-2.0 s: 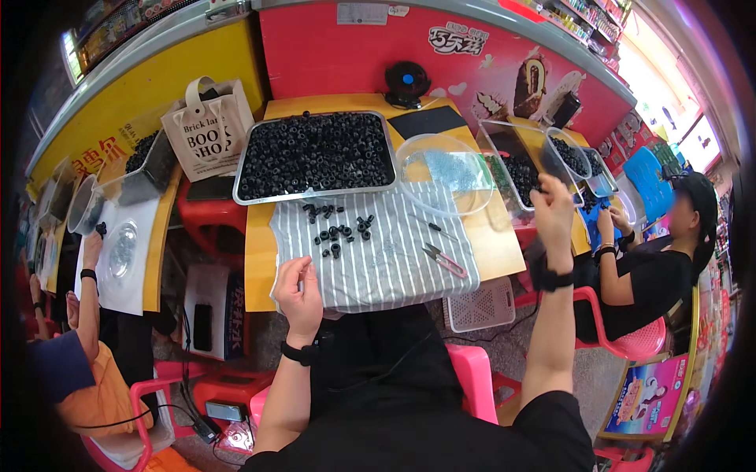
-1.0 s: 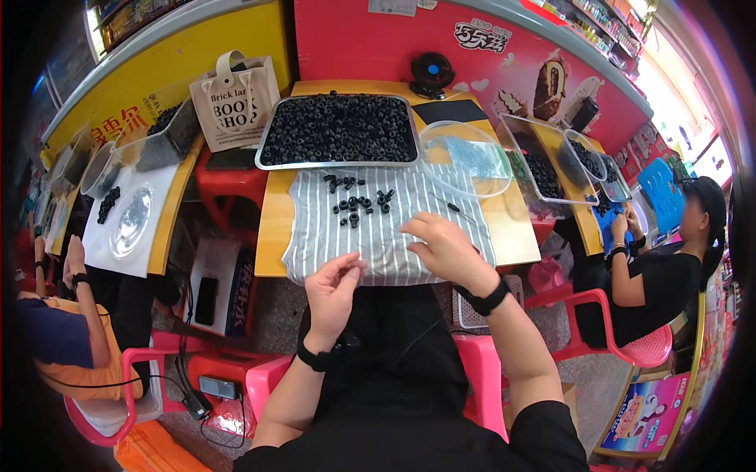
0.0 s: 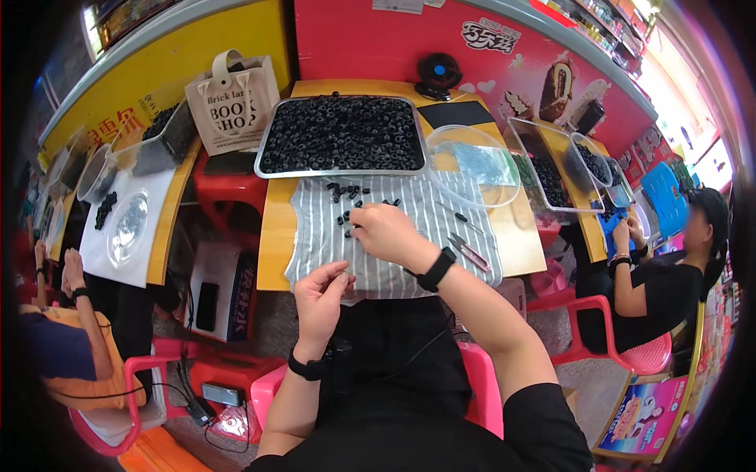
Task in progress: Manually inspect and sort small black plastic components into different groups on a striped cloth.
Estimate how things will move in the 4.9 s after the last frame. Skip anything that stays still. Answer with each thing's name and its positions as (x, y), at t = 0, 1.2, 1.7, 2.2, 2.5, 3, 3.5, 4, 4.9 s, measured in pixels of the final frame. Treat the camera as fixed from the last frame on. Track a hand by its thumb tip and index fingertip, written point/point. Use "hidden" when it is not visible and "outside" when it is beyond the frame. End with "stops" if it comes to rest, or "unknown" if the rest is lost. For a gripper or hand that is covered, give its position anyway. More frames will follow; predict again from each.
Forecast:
black plastic ring: hidden (389, 289) (393, 279) (377, 281) (380, 284) (384, 287) (385, 290) (386, 297) (332, 283)
small black plastic insert: hidden (362, 263) (390, 279) hidden hidden hidden hidden hidden hidden
left hand: (344, 276)/(347, 263) (364, 265)/(364, 253) (388, 286)/(392, 272) (372, 284)/(379, 270) (375, 289)/(380, 274) (378, 290)/(385, 276) (379, 292)/(386, 279) (378, 298)/(387, 286) (324, 286)/(331, 273)
right hand: (358, 234)/(357, 228) (390, 291)/(389, 283) (404, 278)/(399, 263) (409, 243)/(418, 243) (418, 252)/(424, 249) (422, 256)/(425, 253) (417, 270)/(417, 267) (390, 297)/(398, 294) (462, 245)/(464, 240)

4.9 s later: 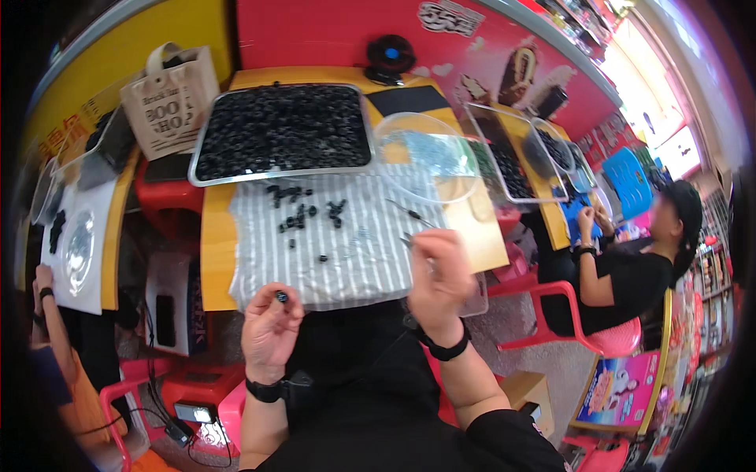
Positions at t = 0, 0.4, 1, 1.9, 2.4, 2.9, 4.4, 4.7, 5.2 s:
thin metal pick with black grip: (415, 215) (415, 215) (415, 215) (415, 215) (415, 215) (415, 215) (413, 225) (366, 294) (337, 298)
black plastic ring: (281, 297) (340, 300) (349, 310) (347, 315) (345, 311) (344, 307) (332, 293) (326, 289) (323, 289)
left hand: (274, 302)/(279, 287) (330, 303)/(339, 288) (338, 312)/(346, 297) (341, 315)/(350, 304) (348, 319)/(359, 303) (329, 299)/(352, 297) (320, 287)/(339, 282) (316, 286)/(334, 279) (325, 291)/(331, 280)
right hand: (419, 252)/(422, 248) (420, 278)/(422, 268) (357, 319)/(358, 310) (352, 323)/(357, 317) (354, 322)/(357, 318) (355, 317)/(362, 309) (418, 228)/(420, 222) (379, 295)/(370, 286) (356, 317)/(343, 297)

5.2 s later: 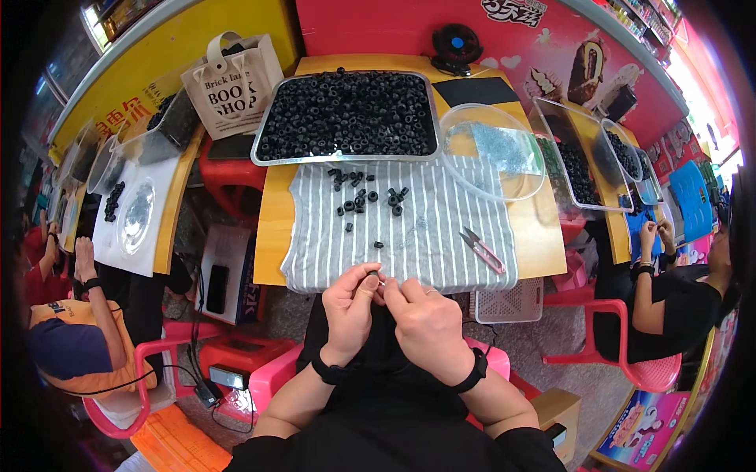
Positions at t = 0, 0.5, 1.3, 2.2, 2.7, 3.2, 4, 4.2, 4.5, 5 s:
thin metal pick with black grip: (385, 286) (432, 258) (494, 219) stops
black plastic ring: (372, 275) (371, 273) (411, 266) (539, 192) (593, 155) hidden hidden hidden hidden hidden
black plastic ring: hidden hidden hidden hidden hidden (396, 211) (420, 265) stops
small black plastic insert: (378, 244) (378, 244) (378, 244) (378, 244) (378, 244) (378, 244) (378, 244) (378, 244) (380, 249) (414, 249)
left hand: (374, 278)/(381, 267) (375, 273)/(377, 264) (408, 273)/(413, 233) (356, 246)/(356, 233) (352, 248)/(361, 234) (359, 247)/(365, 232) (356, 250)/(367, 231) (358, 249)/(366, 232) (376, 253)/(382, 238) (411, 252)/(415, 250)
right hand: (400, 307)/(390, 285) (399, 302)/(393, 282) (414, 273)/(414, 262) (417, 273)/(414, 270) (582, 175)/(583, 165) (407, 221)/(405, 211) (422, 253)/(417, 245) (415, 245)/(412, 242) (421, 247)/(423, 243) (423, 256)/(423, 252)

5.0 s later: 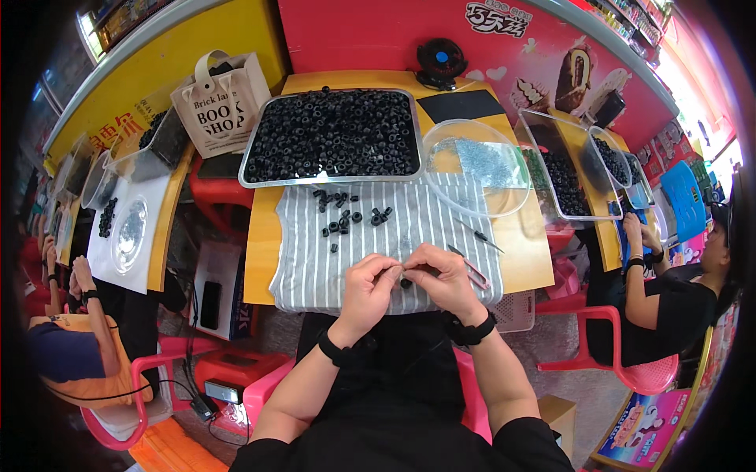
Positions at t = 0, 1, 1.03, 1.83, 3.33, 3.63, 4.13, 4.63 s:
black plastic ring: (406, 283) (406, 283) (406, 283) (406, 283) (409, 288) (390, 294) (376, 309) (345, 298)
left hand: (396, 270)/(400, 267) (397, 270)/(399, 266) (397, 269)/(399, 265) (396, 266)/(397, 268) (405, 290)/(407, 279) (389, 299)/(389, 287) (368, 309)/(376, 294) (341, 301)/(349, 284)
right hand: (408, 273)/(408, 270) (411, 268)/(406, 263) (411, 268)/(406, 263) (411, 269)/(407, 264) (425, 269)/(422, 265) (426, 275)/(425, 270) (382, 312)/(384, 308) (368, 273)/(366, 266)

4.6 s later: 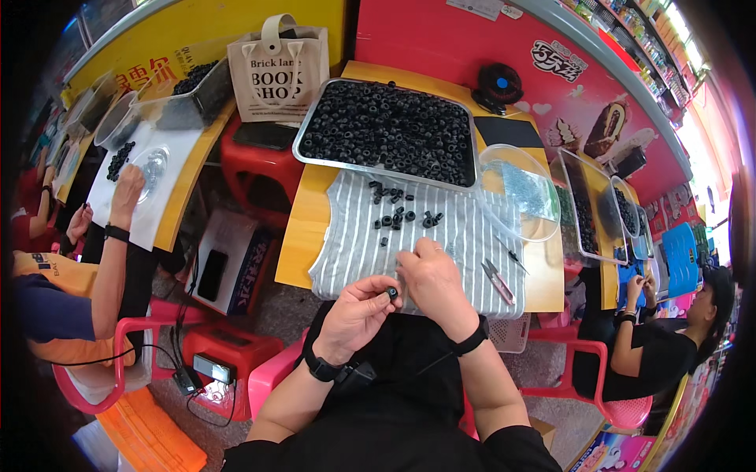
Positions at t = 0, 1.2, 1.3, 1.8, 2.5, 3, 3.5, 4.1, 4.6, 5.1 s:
thin metal pick with black grip: (513, 256) (513, 256) (513, 256) (513, 256) (513, 256) (513, 256) (503, 247) (504, 254) (407, 288) (406, 283)
black plastic ring: (392, 293) (413, 305) (414, 306) (413, 308) (411, 306) (407, 297) (404, 287) (400, 282) stops
left hand: (384, 295)/(395, 280) (408, 308)/(418, 295) (409, 309)/(419, 297) (407, 312)/(417, 300) (408, 311)/(419, 299) (408, 321)/(421, 312) (396, 283)/(416, 281) (391, 276)/(411, 273) (391, 281)/(407, 270) (401, 284)/(407, 274)
right hand: (409, 272)/(409, 265) (418, 313)/(422, 307) (416, 316)/(422, 310) (412, 318)/(422, 311) (411, 318)/(420, 312) (411, 325)/(426, 325) (494, 267)/(494, 262) (508, 268)/(507, 259) (426, 311)/(416, 293) (411, 312)/(411, 295)

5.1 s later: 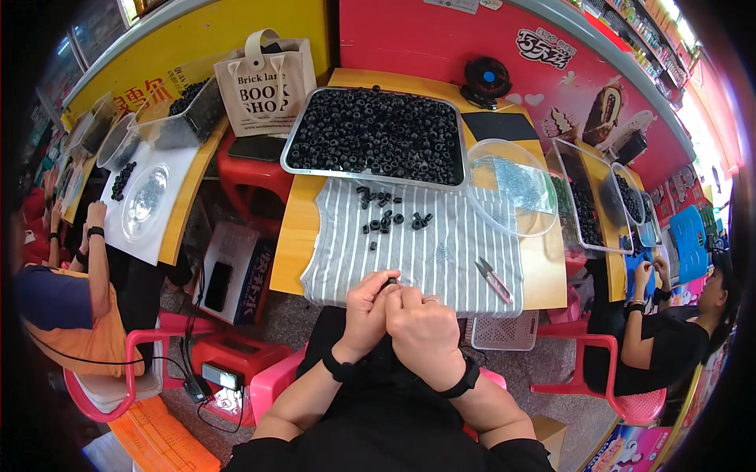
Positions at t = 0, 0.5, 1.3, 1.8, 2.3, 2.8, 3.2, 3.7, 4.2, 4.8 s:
thin metal pick with black grip: (398, 287) hidden hidden hidden hidden hidden (505, 255) stops
black plastic ring: (391, 281) (389, 277) (384, 284) (390, 280) (398, 285) (401, 273) (411, 272) hidden hidden hidden
left hand: (394, 288)/(400, 277) (390, 282)/(399, 274) (386, 290)/(394, 279) (392, 286)/(397, 277) (404, 289)/(410, 279) (407, 284)/(408, 257) (405, 283)/(410, 246) (397, 284)/(405, 248) (448, 309)/(450, 277) (405, 285)/(405, 269)
right hand: (405, 315)/(404, 298) (407, 307)/(409, 296) (402, 314)/(401, 306) (404, 312)/(405, 302) (418, 313)/(418, 307) (496, 263)/(492, 262) (413, 278)/(412, 270) (408, 282)/(406, 275) (395, 299)/(391, 279) (403, 297)/(401, 289)

